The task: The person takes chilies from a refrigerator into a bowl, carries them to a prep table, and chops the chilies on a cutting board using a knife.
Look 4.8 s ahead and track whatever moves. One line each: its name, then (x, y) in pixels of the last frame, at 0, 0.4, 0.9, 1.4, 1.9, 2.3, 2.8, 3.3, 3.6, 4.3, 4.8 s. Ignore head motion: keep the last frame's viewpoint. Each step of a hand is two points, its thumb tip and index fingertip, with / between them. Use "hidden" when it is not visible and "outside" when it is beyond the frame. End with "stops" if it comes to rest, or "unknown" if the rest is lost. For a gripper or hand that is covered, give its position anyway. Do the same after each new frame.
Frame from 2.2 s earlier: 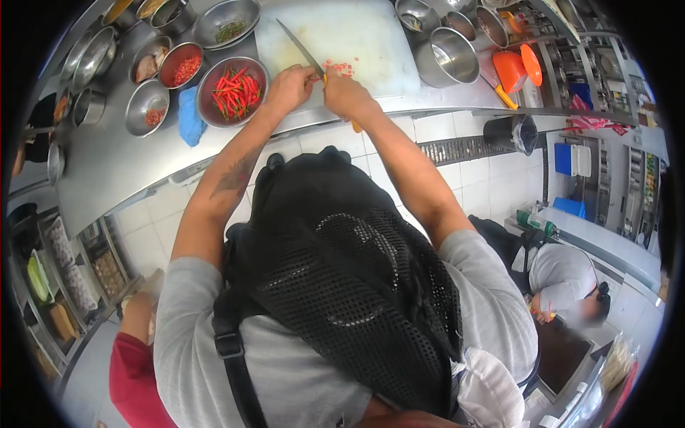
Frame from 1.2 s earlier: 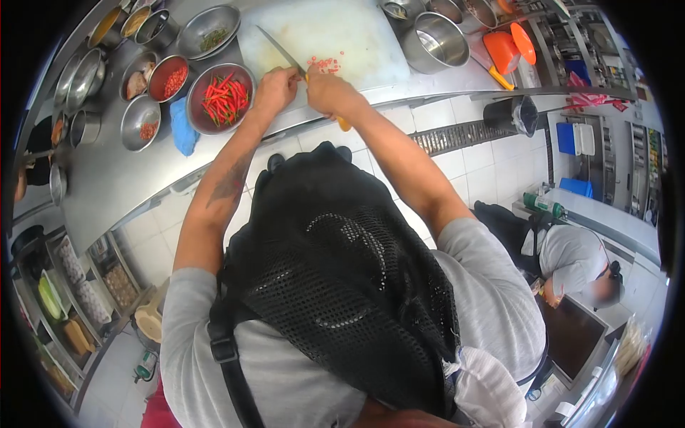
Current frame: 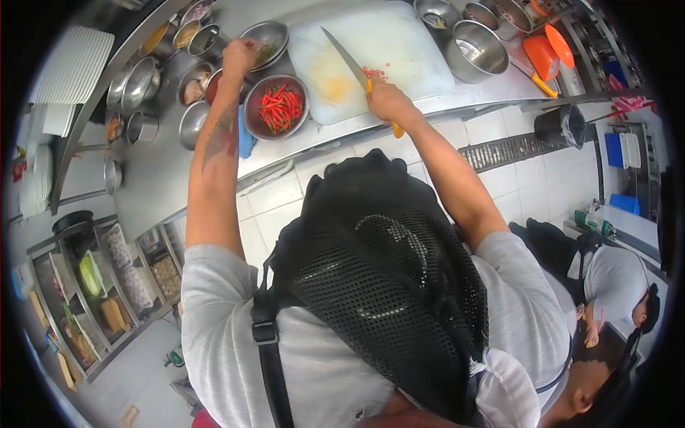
yellow-handled knife: (362, 78) (360, 79) (356, 93) (386, 65) (372, 73) (373, 75) (371, 77) (367, 80) stops
left hand: (253, 43)/(253, 43) (281, 98)/(283, 96) (282, 92)/(273, 91) (363, 87)/(366, 82) (352, 85)/(357, 85) (351, 84)/(356, 84) (351, 84)/(356, 84) (352, 87)/(356, 85) stops
right hand: (372, 96)/(375, 84) (369, 97)/(373, 90) (366, 109)/(371, 100) (394, 81)/(399, 73) (385, 93)/(389, 83) (381, 95)/(387, 87) (381, 93)/(384, 86) (378, 99)/(380, 93) (379, 97)/(380, 90) (380, 103)/(378, 95) (378, 105)/(377, 89)

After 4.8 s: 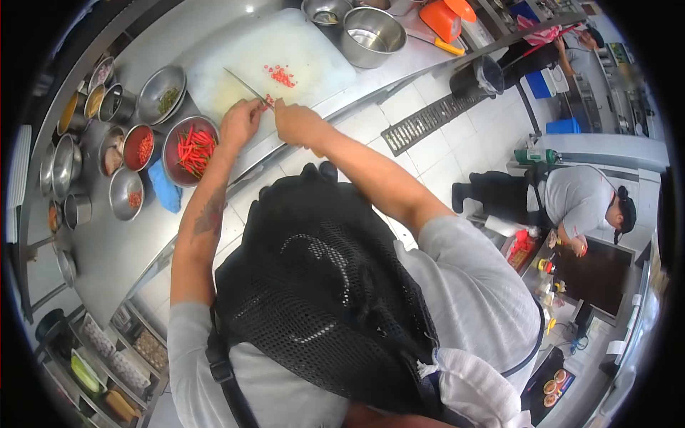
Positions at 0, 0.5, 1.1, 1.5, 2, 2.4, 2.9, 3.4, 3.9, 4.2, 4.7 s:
yellow-handled knife: (263, 101) (268, 107) (258, 103) (259, 105) (266, 102) (267, 98) (270, 102) (277, 106) (272, 91) stops
red chili: hidden hidden hidden hidden hidden hidden hidden (181, 123) (266, 100) stops
left hand: (259, 110)/(262, 105) (255, 113)/(259, 107) (256, 111)/(258, 106) (253, 113)/(257, 107) (220, 96)/(221, 95) (172, 117)/(173, 114) (189, 144)/(193, 141) (188, 126)/(187, 119) (260, 104)/(262, 99) stops
right hand: (284, 119)/(279, 103) (281, 123)/(280, 111) (278, 121)/(274, 103) (275, 119)/(272, 106) (283, 116)/(281, 103) (280, 110)/(281, 94) (282, 118)/(285, 108) (288, 119)/(292, 109) (284, 107)/(285, 89) stops

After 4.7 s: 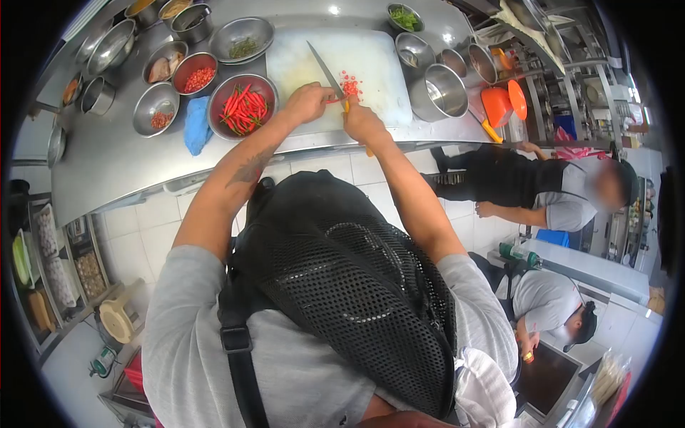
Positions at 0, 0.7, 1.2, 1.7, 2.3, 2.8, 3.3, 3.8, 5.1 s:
yellow-handled knife: (340, 94) (338, 96) (342, 103) (336, 102) (333, 105) (333, 105) (333, 105) (325, 107) (353, 102)
left hand: (323, 101)/(331, 99) (323, 101)/(332, 97) (325, 107)/(329, 103) (324, 105)/(327, 102) (322, 107)/(325, 104) (321, 107)/(322, 104) (320, 107)/(316, 105) (244, 42)/(245, 39) (329, 99)/(330, 94)
right hand: (346, 115)/(353, 101) (340, 117)/(350, 106) (349, 122)/(348, 115) (342, 123)/(345, 111) (340, 124)/(340, 114) (334, 121)/(338, 116) (342, 123)/(340, 113) (325, 119)/(330, 117) (353, 117)/(359, 111)

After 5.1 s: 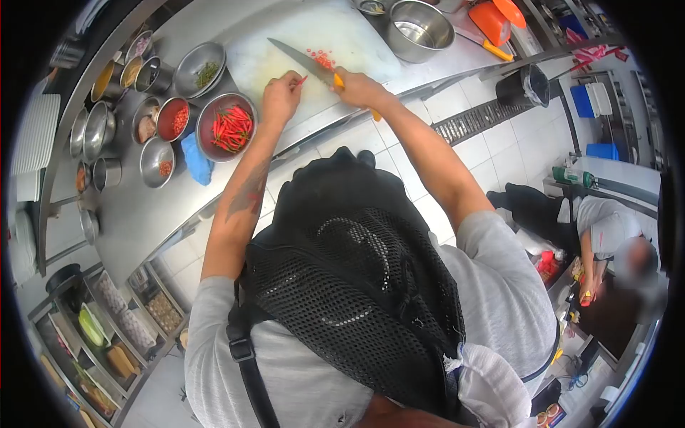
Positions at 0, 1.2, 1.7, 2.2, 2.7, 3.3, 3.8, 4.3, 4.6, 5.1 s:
yellow-handled knife: (325, 75) (309, 80) (308, 81) (307, 82) (301, 80) (300, 81) (298, 82) (298, 87) (299, 86) (304, 80)
left hand: (301, 83)/(299, 78) (297, 91)/(304, 83) (295, 93)/(300, 85) (292, 93)/(299, 84) (291, 88)/(296, 81) (289, 90)/(295, 86) (292, 94)/(295, 90) (290, 92)/(293, 88) (290, 92)/(291, 90) (208, 61)/(207, 60)
right hand: (331, 90)/(337, 81) (322, 96)/(320, 81) (315, 92)/(316, 78) (316, 96)/(316, 87) (317, 97)/(314, 91) (315, 94)/(311, 89) (313, 95)/(310, 89) (317, 103)/(313, 95) (315, 102)/(312, 90) (312, 94)/(318, 85)

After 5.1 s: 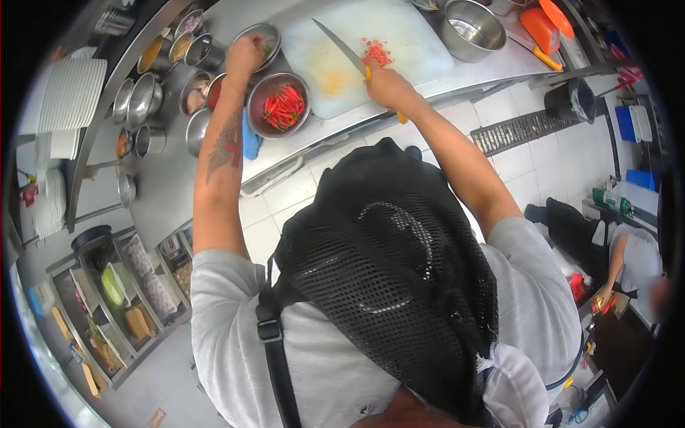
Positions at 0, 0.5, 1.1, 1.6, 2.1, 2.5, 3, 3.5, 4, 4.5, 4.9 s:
yellow-handled knife: (360, 66) (367, 65) (376, 57) (366, 65) (367, 66) (362, 63) (359, 65) stops
left hand: (263, 40)/(262, 39) (292, 87)/(284, 89) (347, 70)/(347, 65) (350, 74)/(349, 72) unknown
right hand: (367, 81)/(373, 73) (369, 79)/(378, 71) (386, 75)/(389, 67) (378, 78)/(381, 68) (382, 80)/(380, 68) (379, 78)/(377, 70) (377, 80)/(375, 71) (375, 83)/(374, 73) (373, 83)/(372, 73) (378, 87)/(373, 74) (371, 81)/(369, 70)

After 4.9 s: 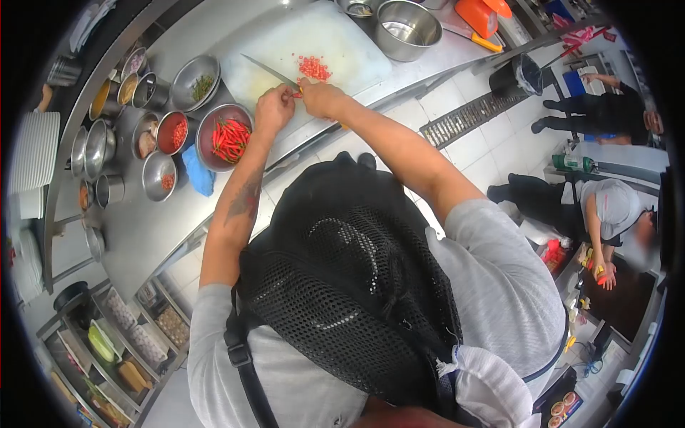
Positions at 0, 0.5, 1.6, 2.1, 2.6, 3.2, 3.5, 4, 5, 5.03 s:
yellow-handled knife: (296, 88) (312, 97) (300, 93) (300, 98) (308, 80) (320, 80) (308, 99) (311, 87) (296, 88) (296, 87)
left hand: (290, 99)/(290, 93) (294, 99)/(291, 93) (296, 105)/(296, 101) (295, 102)/(294, 100) (191, 83)/(191, 79) (219, 137)/(217, 134) (217, 134)/(215, 136) (284, 97)/(285, 95) (286, 96)/(290, 92) (286, 96)/(290, 92)
right hand: (310, 99)/(307, 88) (323, 110)/(320, 98) (320, 111)/(316, 100) (312, 113)/(315, 104) (315, 93)/(320, 81) (323, 95)/(328, 79) (318, 114)/(324, 104) (318, 101)/(322, 89) (307, 103)/(311, 94) (306, 103)/(310, 94)

